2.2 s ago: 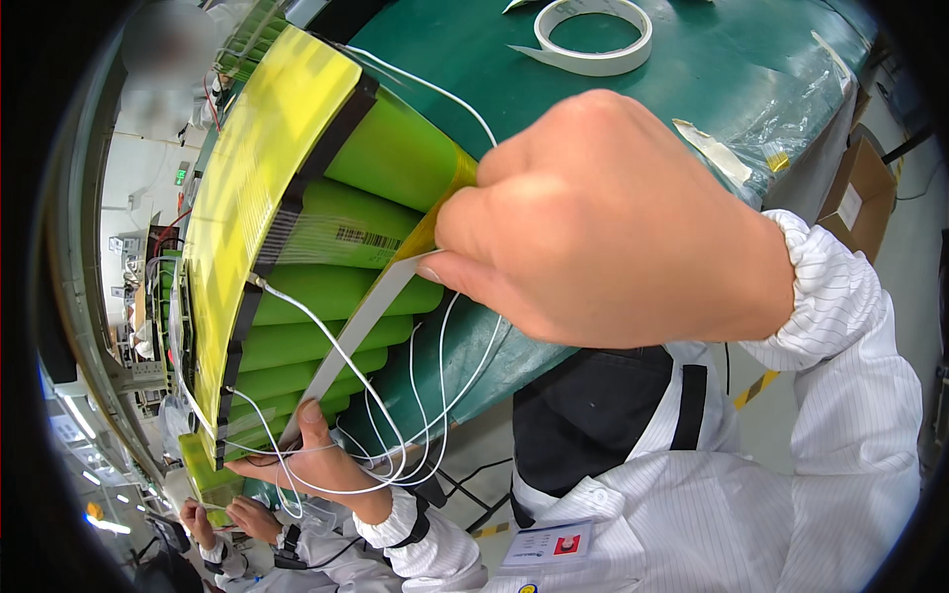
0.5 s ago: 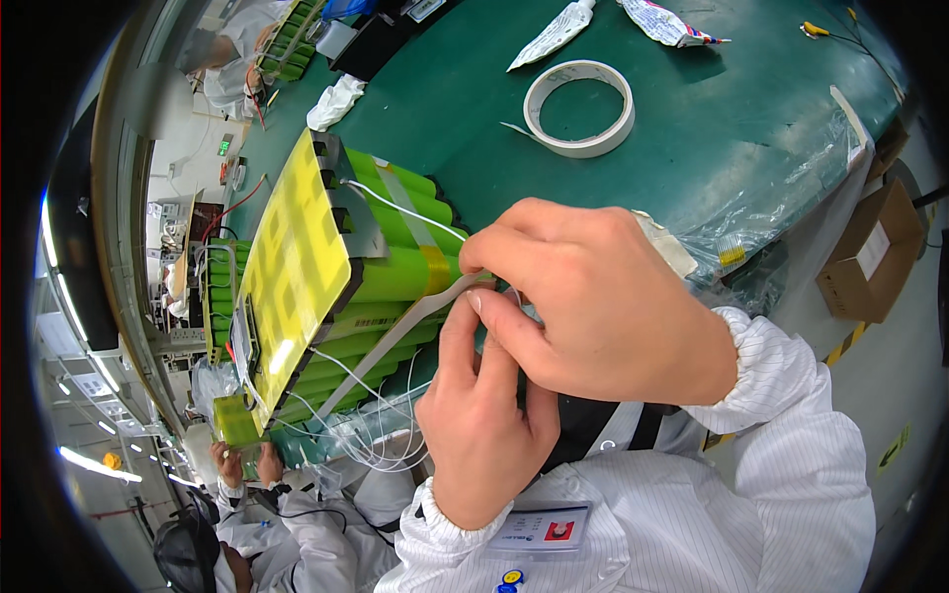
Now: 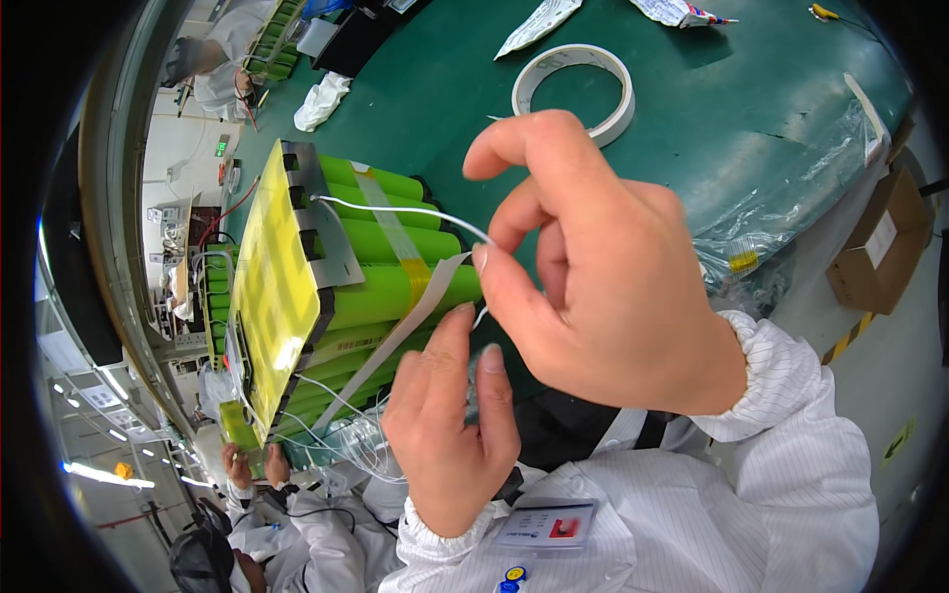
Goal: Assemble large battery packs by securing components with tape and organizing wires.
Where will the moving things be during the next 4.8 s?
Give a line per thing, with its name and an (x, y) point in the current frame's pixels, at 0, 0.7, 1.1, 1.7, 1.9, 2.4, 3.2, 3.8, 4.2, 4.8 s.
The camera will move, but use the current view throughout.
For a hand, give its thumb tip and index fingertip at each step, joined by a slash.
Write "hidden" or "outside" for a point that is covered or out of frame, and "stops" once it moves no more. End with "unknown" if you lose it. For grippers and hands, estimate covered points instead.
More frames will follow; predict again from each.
long white tape strip: (397, 335) (407, 326) (409, 329) (422, 339) (413, 333) (425, 333) (410, 299) (439, 296) (425, 306) (430, 294)
white wire harness with connector: (363, 445) (352, 441) (410, 408) (399, 378) (392, 384) (412, 392) (378, 388) (445, 396) (437, 389) (456, 371)
left hand: (491, 364)/(469, 319) (380, 418)/(375, 393) (425, 380)/(421, 374) (416, 357)/(404, 345) (412, 366)/(402, 353) (426, 374)/(423, 340) (424, 349)/(420, 314) (448, 363)/(451, 315) (449, 358)/(440, 305) (458, 355)/(453, 294)
right hand: (517, 248)/(491, 183) (450, 317)/(473, 315) (503, 298)/(468, 204) (517, 333)/(509, 297) (509, 311)/(509, 273) (497, 341)/(504, 317) (487, 277)/(496, 257) (525, 265)/(512, 243) (504, 292)/(516, 265) (513, 290)/(537, 266)

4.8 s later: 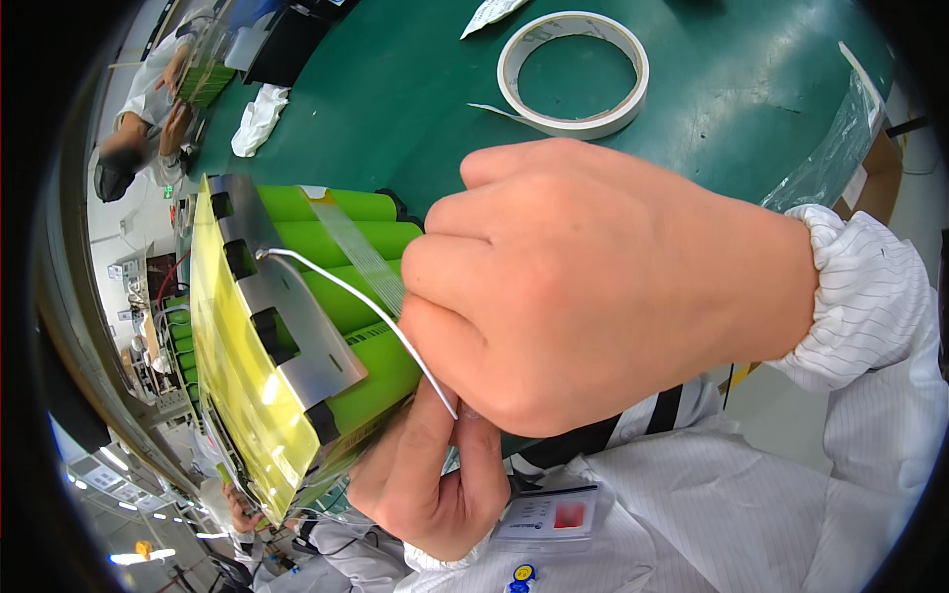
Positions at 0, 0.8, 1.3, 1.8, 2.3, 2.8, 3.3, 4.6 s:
long white tape strip: (411, 349) (416, 326) (407, 321) (398, 315) (390, 310) (392, 316) (394, 322) (382, 363)
small white tape scrap: hidden hidden hidden hidden hidden hidden (333, 187) (410, 324)
white wire harness with connector: (452, 414) (441, 391) (437, 403) (417, 391) (405, 371) (413, 384) (413, 395) (374, 449)
left hand: (455, 410)/(438, 353) (438, 394)/(424, 349) (423, 396)/(415, 361) (415, 386)/(403, 354) (418, 378)/(406, 337) (422, 388)/(405, 341) (418, 391)/(410, 348) (398, 445)/(368, 410)
right hand: (508, 342)/(533, 312) (465, 296)/(467, 275) (461, 331)/(475, 302) (469, 331)/(467, 304) (418, 242)/(434, 215) (442, 308)/(436, 278) (400, 217)/(416, 207) (438, 438)/(421, 324)

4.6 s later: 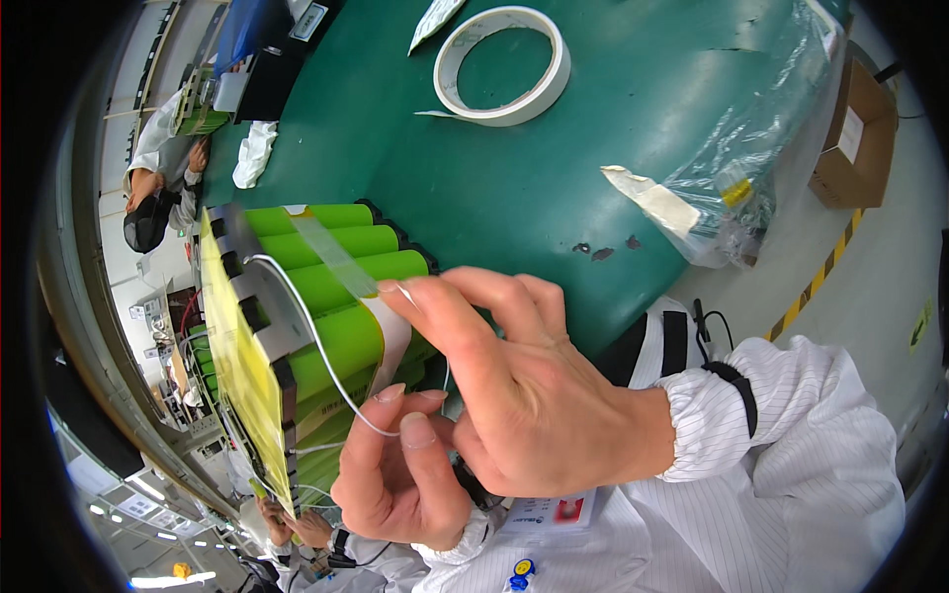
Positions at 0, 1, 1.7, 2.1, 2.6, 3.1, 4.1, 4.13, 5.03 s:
long white tape strip: (391, 348) (371, 394) (361, 392) stops
small white tape scrap: (403, 294) (360, 177) (363, 187) (800, 189) (746, 344) (553, 449) (484, 438) (482, 440) (483, 451)
white wire harness with connector: (389, 433) (381, 470) stops
left hand: (406, 421)/(373, 386) (336, 488)/(301, 506) (341, 496)/(301, 474) (373, 550)/(353, 533) (633, 457)/(637, 448) (567, 477)/(551, 458) (490, 463)/(482, 447) (488, 462)/(480, 449) (486, 458)/(476, 454)
right hand: (445, 410)/(410, 289) (412, 315)/(343, 170) (416, 319)/(371, 164) (830, 213)/(799, 180) (766, 346)/(753, 340) (635, 403)/(542, 472) (566, 435)/(476, 454) (565, 440)/(474, 457) (562, 463)/(478, 468)

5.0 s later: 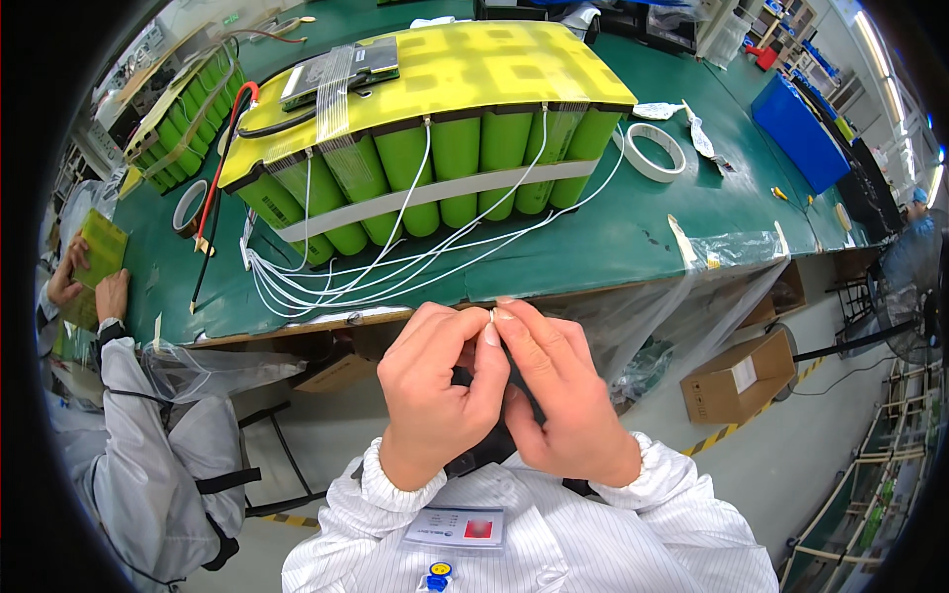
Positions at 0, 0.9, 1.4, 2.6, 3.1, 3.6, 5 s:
small white tape scrap: (492, 314) (508, 322) (574, 367) hidden hidden hidden hidden
left hand: (489, 323)/(493, 309) (490, 334)/(520, 303) (556, 377)/(570, 362) (609, 294)/(612, 285) (610, 292)/(611, 290) (573, 307)/(571, 302) (235, 312)/(226, 293)
right hand: (524, 388)/(495, 317) (519, 330)/(519, 307) (630, 330)/(620, 331) (614, 298)/(605, 293) (625, 315)/(619, 298) (663, 351)/(658, 375) (370, 346)/(332, 317)

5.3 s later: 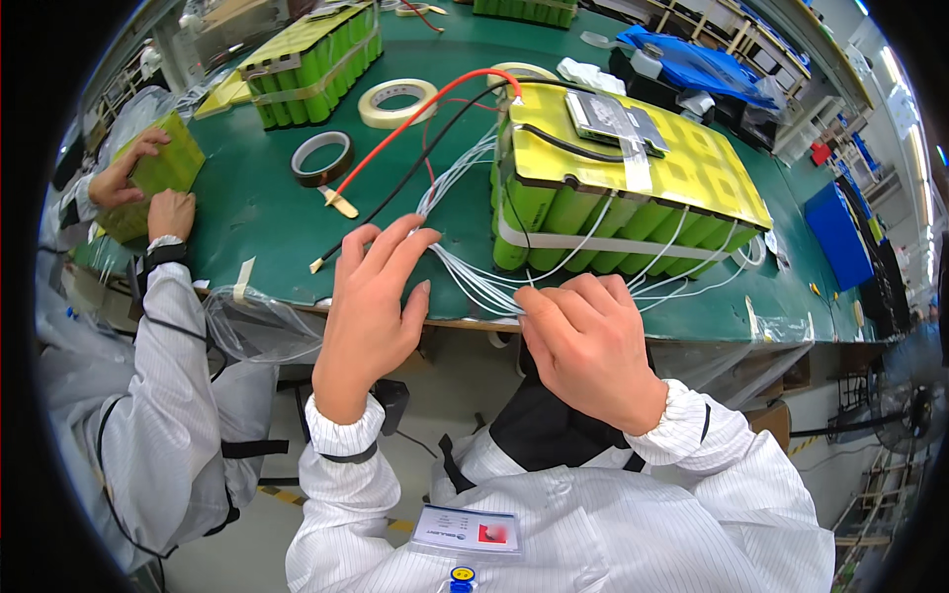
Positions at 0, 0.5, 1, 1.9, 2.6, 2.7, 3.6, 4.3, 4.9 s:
white wire harness with connector: (472, 282) (464, 282) (459, 266) (443, 224) (453, 216) (451, 208) (438, 216) (470, 183) (457, 190)
thick red cable: (400, 129) (400, 129) (400, 129) (400, 129) (394, 153) (394, 147) (400, 4) (593, 64) (512, 105)
thick black cable: (408, 175) (408, 175) (408, 175) (408, 175) (414, 123) (415, 121) (462, 2) (565, 36) (566, 99)
left hand: (417, 287)/(428, 242) (450, 248)/(436, 234) (426, 254)/(421, 233) (404, 162)/(407, 174) (401, 154)/(418, 151) (407, 143)/(425, 135) (398, 149)/(416, 155) (453, 115)/(470, 102) (470, 130)/(472, 116)
right hand: (538, 326)/(528, 298) (537, 315)/(532, 266) (571, 314)/(571, 266) (509, 64)/(504, 25) (454, 114)/(447, 116) (467, 114)/(463, 110) (449, 21)/(448, 15) (623, 39)/(631, 46) (530, 88)/(505, 89)

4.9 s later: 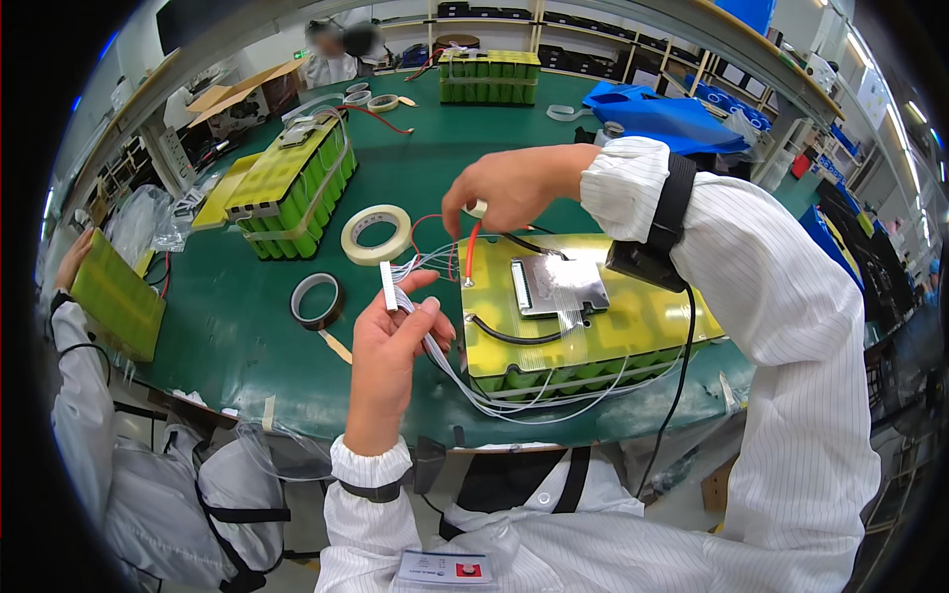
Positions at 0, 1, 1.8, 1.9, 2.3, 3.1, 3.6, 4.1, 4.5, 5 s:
thick red cable: (473, 240) (512, 206) (432, 263) (432, 262) (409, 265) (478, 319) (433, 362) (440, 361) (421, 364) (455, 336)
thick black cable: (516, 240) (537, 225) hidden hidden hidden (478, 243) (471, 245) (404, 222) (452, 262) (470, 257)
left hand: (431, 301)/(434, 275) (401, 318)/(426, 272) (451, 295)/(428, 251) (451, 295)/(428, 251) (450, 292)/(435, 264) (440, 271)/(437, 273) (433, 277)/(433, 280) (446, 264)/(441, 241) (422, 254)/(441, 266) (433, 274)/(427, 265)
right hand: (485, 226)/(465, 224) (567, 191)/(558, 186) (501, 276)/(494, 272) (507, 282)/(500, 278) (468, 280)/(458, 258) (405, 253)/(381, 247) (416, 272)/(412, 263) (417, 225)/(396, 191) (457, 266)/(444, 253) (403, 264)/(385, 268)

